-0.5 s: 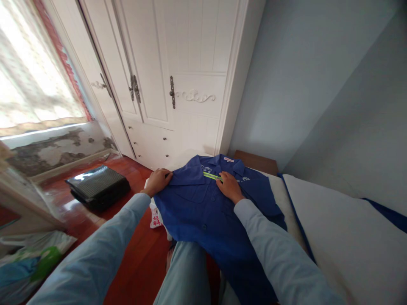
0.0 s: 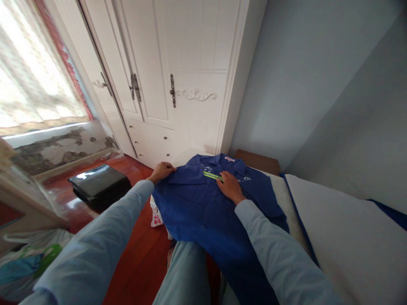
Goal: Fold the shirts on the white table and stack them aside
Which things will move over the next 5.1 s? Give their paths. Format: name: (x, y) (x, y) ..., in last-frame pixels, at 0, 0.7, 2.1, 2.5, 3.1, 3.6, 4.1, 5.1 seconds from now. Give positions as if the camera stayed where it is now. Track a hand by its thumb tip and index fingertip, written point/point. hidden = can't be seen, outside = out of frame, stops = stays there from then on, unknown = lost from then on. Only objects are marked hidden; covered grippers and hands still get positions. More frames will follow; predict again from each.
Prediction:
blue short-sleeved work shirt: (216, 208) (215, 206) (217, 205) (217, 206) (207, 203) (204, 201) (204, 201) (205, 217)
left hand: (176, 169)/(174, 172) (191, 162)/(188, 164) (184, 185)/(180, 174) (180, 189)/(178, 179) (180, 188)/(175, 178) (178, 183)/(173, 174) (172, 185)/(169, 177) (174, 190)/(168, 173)
right hand: (218, 179)/(219, 174) (217, 179)/(219, 174) (218, 179)/(218, 174) (218, 180)/(219, 174) (189, 172)/(180, 167) (189, 168)/(183, 163) (190, 167)/(184, 161) (174, 186)/(172, 182)

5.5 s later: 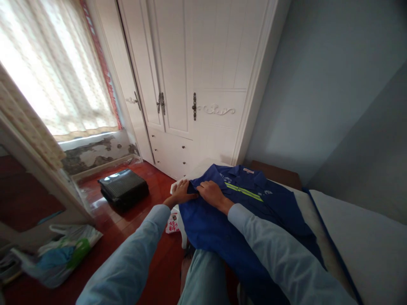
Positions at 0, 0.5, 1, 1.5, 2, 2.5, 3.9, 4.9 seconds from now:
blue short-sleeved work shirt: (228, 225) (229, 224) (242, 214) (233, 221) (234, 217) (234, 217) (239, 230) (255, 226)
left hand: (196, 195)/(189, 181) (192, 189)/(189, 179) (192, 185)/(189, 179) (197, 182)/(192, 175) (176, 214)/(172, 209) (192, 227)/(187, 215) (176, 273)/(180, 263) (169, 206)/(165, 196)
right hand: (199, 191)/(199, 192) (204, 193)/(199, 192) (206, 214)/(205, 199) (232, 210)/(230, 196) (230, 220)/(231, 204) outside outside outside/(356, 300)

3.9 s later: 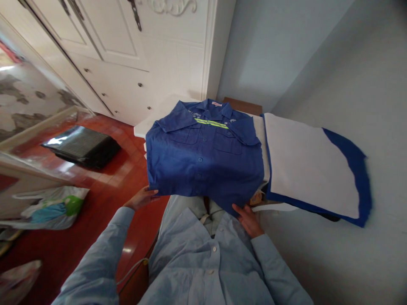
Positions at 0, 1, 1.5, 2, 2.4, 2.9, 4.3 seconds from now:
blue short-sleeved work shirt: (203, 152) (213, 128) (206, 141) (224, 99) (213, 117) (210, 117) (212, 122)
left hand: (158, 190)/(161, 186) (120, 137)/(113, 129) unknown
right hand: (233, 203)/(234, 195) (272, 178)/(265, 167) (310, 209)/(292, 198) (305, 124)/(296, 131) (258, 104)/(259, 104) (245, 114)/(246, 115) (220, 118)/(222, 113)

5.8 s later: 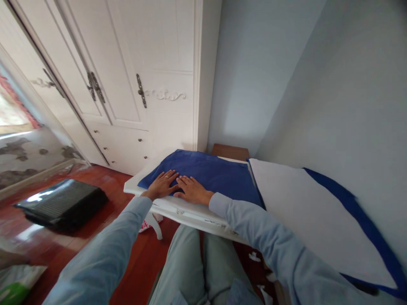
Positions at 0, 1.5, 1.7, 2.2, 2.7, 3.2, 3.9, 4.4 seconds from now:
left hand: (179, 186)/(178, 175) (180, 181)/(178, 173) (179, 180)/(178, 172) (163, 173)/(162, 175) (160, 172)/(158, 175) stops
right hand: (173, 195)/(175, 180) (232, 175)/(234, 170) (239, 175)/(240, 172) stops

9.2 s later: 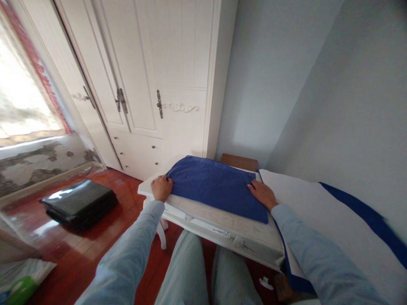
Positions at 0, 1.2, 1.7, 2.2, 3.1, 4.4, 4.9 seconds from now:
blue short-sleeved work shirt: (215, 186) (215, 186) (215, 186) (218, 187) (212, 183) (205, 181) (207, 181)
left hand: (169, 179)/(168, 178) (166, 178)/(162, 177) (161, 183)/(155, 182) (157, 176)/(157, 177) (174, 172)/(176, 173) (164, 173)/(165, 166) (165, 171)/(166, 165)
right hand: (248, 185)/(248, 183) (248, 185)/(248, 183) (248, 185)/(248, 182) (248, 185)/(248, 182) (223, 189)/(220, 181) unknown

